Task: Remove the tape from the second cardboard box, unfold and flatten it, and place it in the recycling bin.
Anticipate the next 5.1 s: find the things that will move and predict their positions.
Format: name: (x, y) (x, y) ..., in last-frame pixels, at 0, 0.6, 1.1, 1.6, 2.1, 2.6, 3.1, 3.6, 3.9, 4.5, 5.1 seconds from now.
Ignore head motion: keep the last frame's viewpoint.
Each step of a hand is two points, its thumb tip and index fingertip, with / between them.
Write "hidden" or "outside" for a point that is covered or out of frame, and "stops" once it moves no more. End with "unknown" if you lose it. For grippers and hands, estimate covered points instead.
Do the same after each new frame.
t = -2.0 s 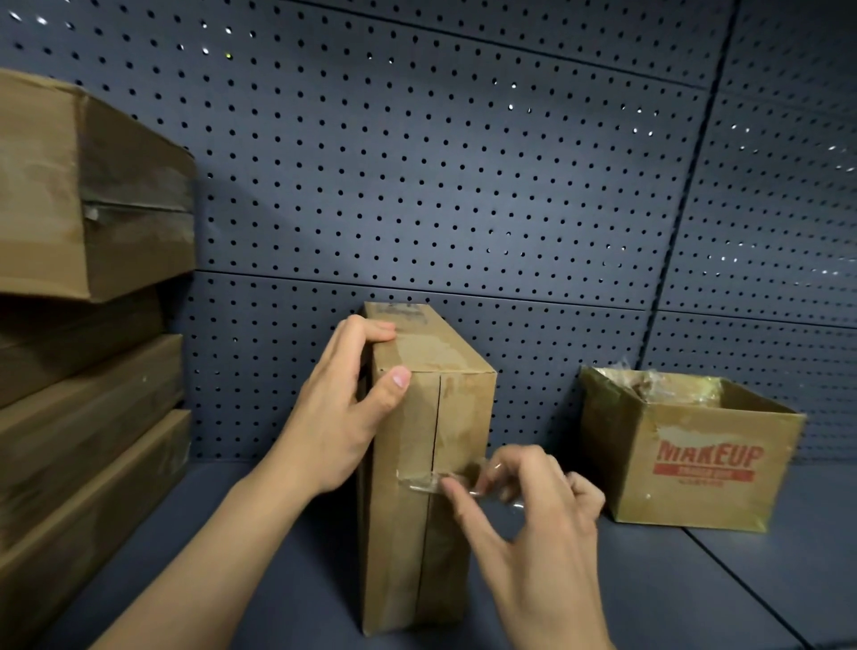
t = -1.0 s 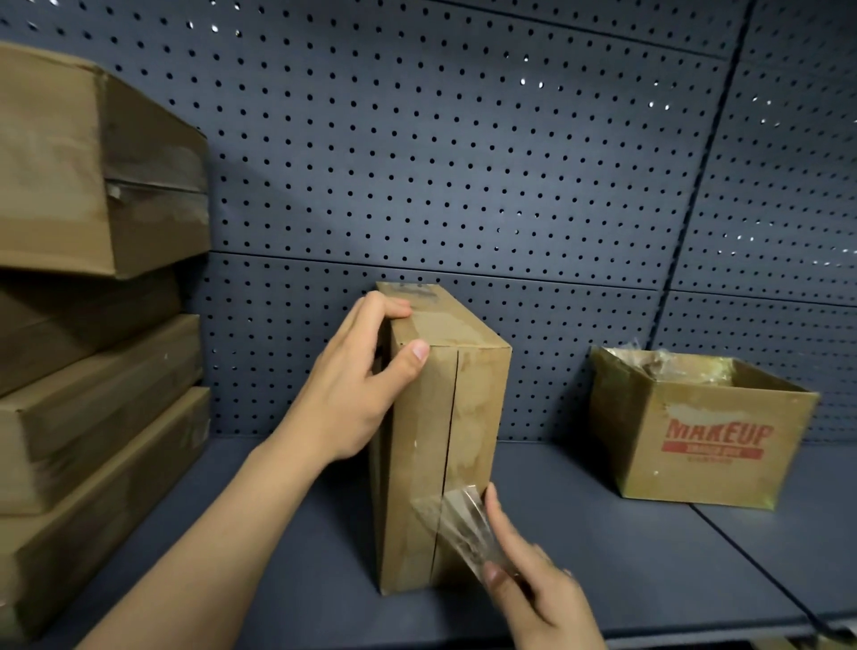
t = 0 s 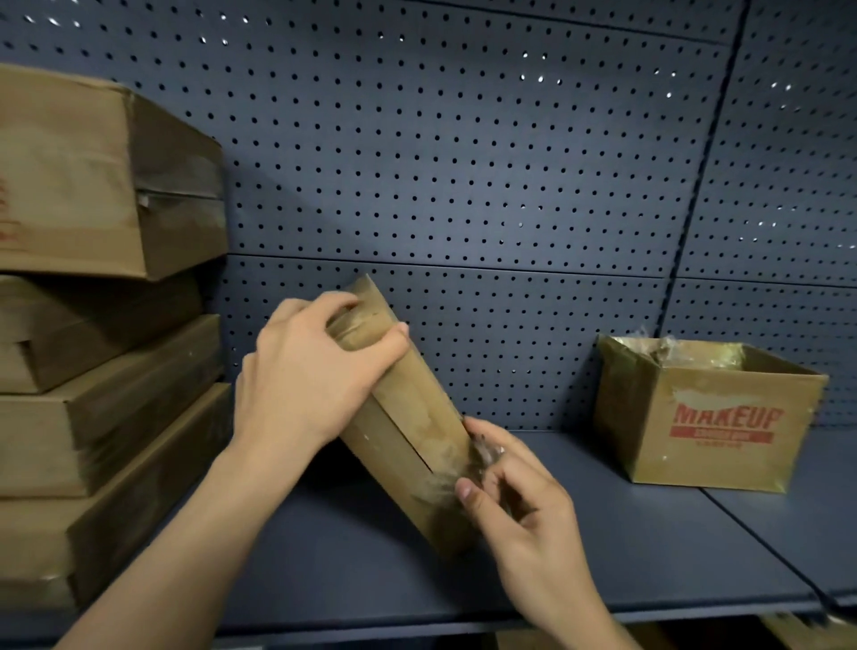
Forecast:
flat brown cardboard box: (402, 413) (407, 432) (396, 467) stops
clear packing tape: (474, 469) (540, 495) (527, 490) (501, 514) (565, 535) (541, 558) (537, 557) (535, 567) (531, 559) (561, 508) hidden
left hand: (406, 324)/(364, 293) (314, 369)/(321, 361) (345, 455)/(329, 399) (406, 464)/(403, 460) (398, 458)/(406, 444) (393, 464)/(398, 451) (393, 462)/(398, 446) (396, 459)/(401, 443) (395, 461)/(400, 444) (397, 465)/(399, 443) (395, 464)/(393, 448)
right hand: (463, 485)/(496, 516) (562, 498)/(596, 529) (518, 504)/(499, 453) (507, 523)/(464, 537) (601, 506)/(598, 519) (547, 536)/(547, 528) (564, 546)/(515, 538) (566, 590)/(523, 584) (540, 583)/(537, 565) (602, 512)/(556, 504) (524, 519)/(512, 509)

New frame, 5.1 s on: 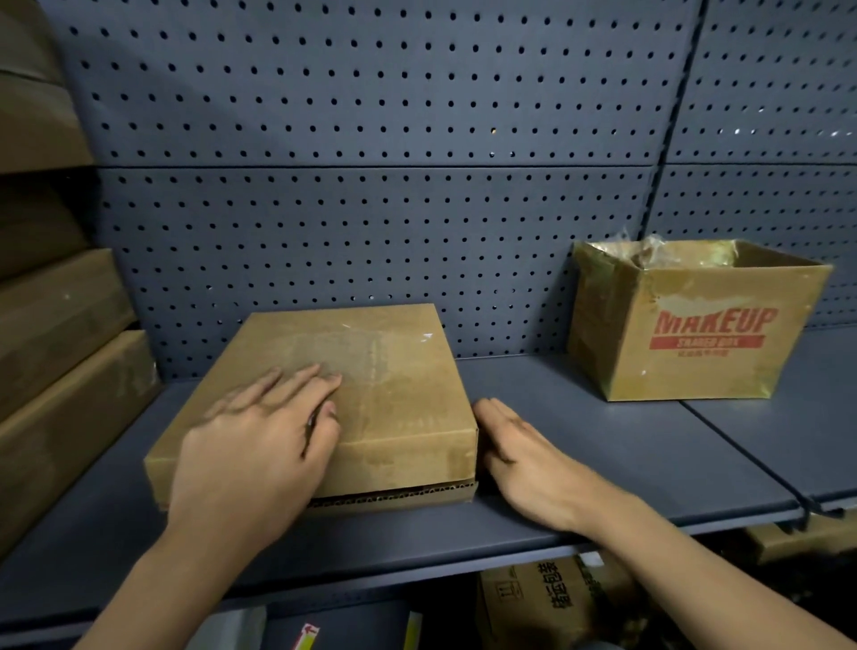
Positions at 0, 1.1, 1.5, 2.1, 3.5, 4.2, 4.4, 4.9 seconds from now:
flat brown cardboard box: (328, 405) (307, 422) (306, 433) (305, 450) (292, 449) (276, 451) (277, 451) (288, 455)
clear packing tape: hidden hidden (476, 389) (462, 400) (456, 439) (473, 413) (486, 388) (502, 384)
left hand: (323, 406)/(329, 387) (247, 433)/(281, 395) unknown

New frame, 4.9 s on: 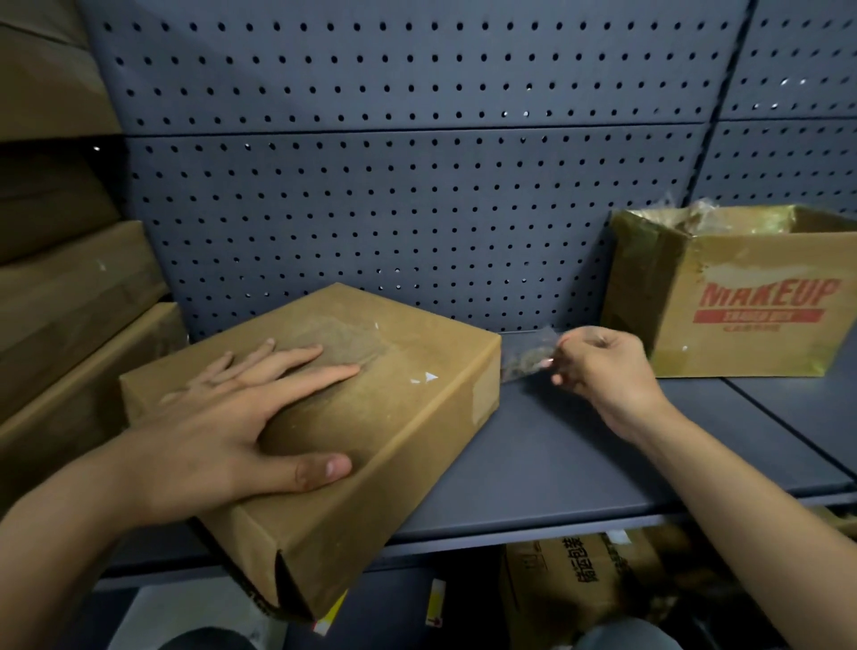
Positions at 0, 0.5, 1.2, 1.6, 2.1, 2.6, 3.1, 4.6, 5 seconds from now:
flat brown cardboard box: (321, 422) (313, 423) (314, 423) (330, 430) (341, 419) (322, 414) (311, 410) (309, 426) (313, 419)
clear packing tape: (533, 358) (535, 363) (550, 374) (567, 392) (540, 389) (508, 412) (508, 410) (555, 406) (578, 378)
left hand: (340, 470)/(364, 353) (337, 437)/(369, 353) (360, 495)/(382, 355) (310, 530)/(371, 388) (239, 493)/(331, 398) (384, 438)/(380, 347) (440, 504)/(434, 389) (269, 558)/(340, 428) (233, 502)/(300, 416)
right hand: (563, 344)/(551, 351) (542, 343)/(518, 349) (497, 401)/(504, 388) (544, 408)/(545, 415) (561, 367)/(543, 370) (501, 391)/(481, 397) (526, 378)/(508, 391) (566, 384)/(551, 387) (603, 355)/(591, 352)

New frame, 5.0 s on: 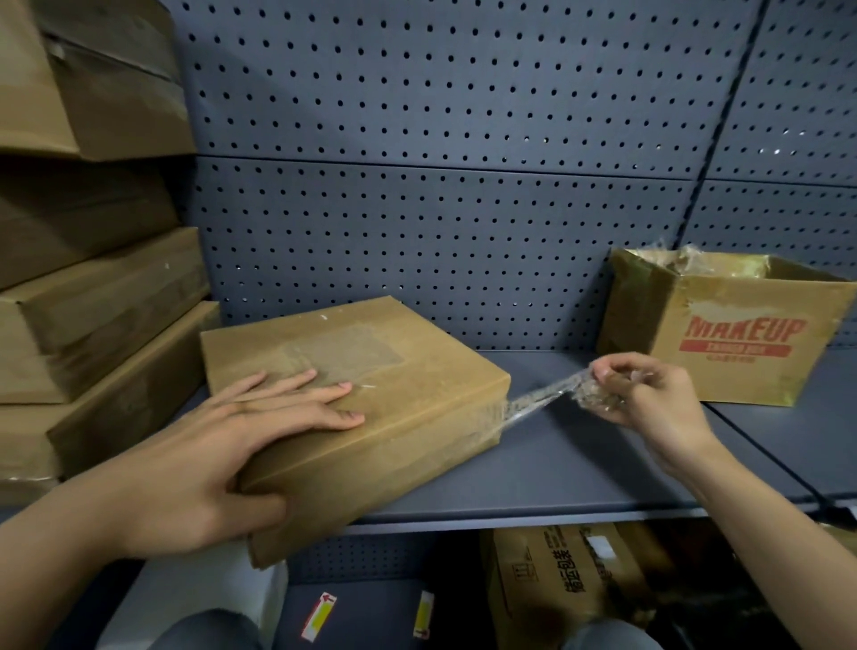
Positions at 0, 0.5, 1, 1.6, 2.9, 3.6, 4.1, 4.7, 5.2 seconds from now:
flat brown cardboard box: (351, 409) (341, 406) (339, 401) (336, 399) (345, 403) (346, 405) (364, 403) (371, 404) (412, 401)
clear packing tape: (578, 391) (554, 397) (510, 453) (478, 460) (509, 407) (523, 413) (532, 397) (579, 363) (591, 312)
left hand: (279, 476)/(341, 405) (263, 501)/(345, 414) (418, 444)/(406, 371) (391, 447)/(377, 396) (368, 478)/(399, 386) (371, 484)/(401, 391) (387, 486)/(427, 391) (391, 484)/(427, 391) (449, 478)/(473, 386)
right hand: (601, 373)/(590, 369) (594, 382)/(567, 375) (506, 430)/(486, 387) (477, 452)/(460, 440) (488, 390)/(484, 375) (534, 395)/(523, 372) (544, 376)/(541, 371) (594, 350)/(597, 344) (633, 324)/(625, 309)

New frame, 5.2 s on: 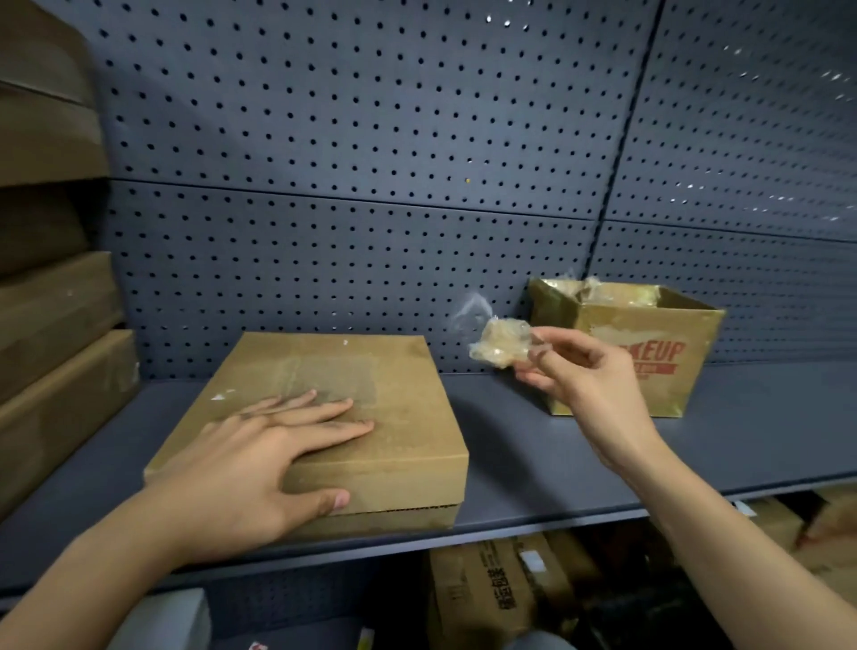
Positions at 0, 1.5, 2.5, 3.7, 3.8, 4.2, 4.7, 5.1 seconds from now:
flat brown cardboard box: (325, 429) (366, 411) (357, 419) (352, 437) (352, 436) (360, 426) stops
clear packing tape: (498, 339) (572, 286) stops
left hand: (359, 503)/(388, 411) (399, 478)/(386, 433) (366, 463)/(363, 441) (292, 526)/(204, 399) (295, 522)/(211, 394) (285, 489)/(247, 423) (228, 493)/(244, 402) (217, 500)/(239, 407)
right hand: (538, 349)/(531, 335) (587, 275)/(594, 289) (445, 454)/(415, 418) (431, 432)/(430, 417) (430, 434)/(434, 418) (441, 452)/(478, 370) (482, 464)/(497, 378) (515, 460)/(483, 417)

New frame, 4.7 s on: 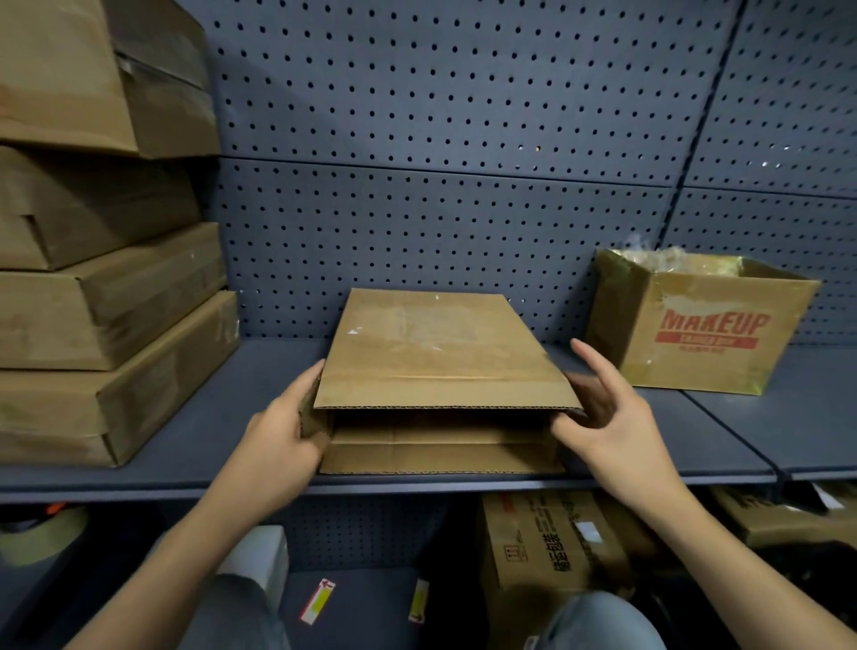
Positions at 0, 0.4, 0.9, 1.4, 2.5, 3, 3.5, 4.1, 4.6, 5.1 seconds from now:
flat brown cardboard box: (437, 379) (434, 375) (436, 379) (436, 377) (460, 282) (458, 355) (434, 387) (425, 385) (418, 384) (423, 389)
left hand: (324, 427)/(337, 350) (316, 431)/(334, 353) (321, 346)/(335, 346) (354, 353)/(358, 354) (318, 334)/(324, 297) (296, 318)/(328, 338) (326, 353)/(337, 357) (384, 460)/(390, 379) (383, 400)/(359, 384) (389, 466)/(281, 327)
right hand: (551, 417)/(568, 338) (584, 416)/(554, 373) (559, 359)/(542, 356) (527, 351)/(515, 373) (547, 348)/(542, 311) (591, 323)/(554, 328) (524, 353)/(509, 363) (488, 455)/(472, 388) (499, 395)/(498, 388) (508, 383)/(528, 383)

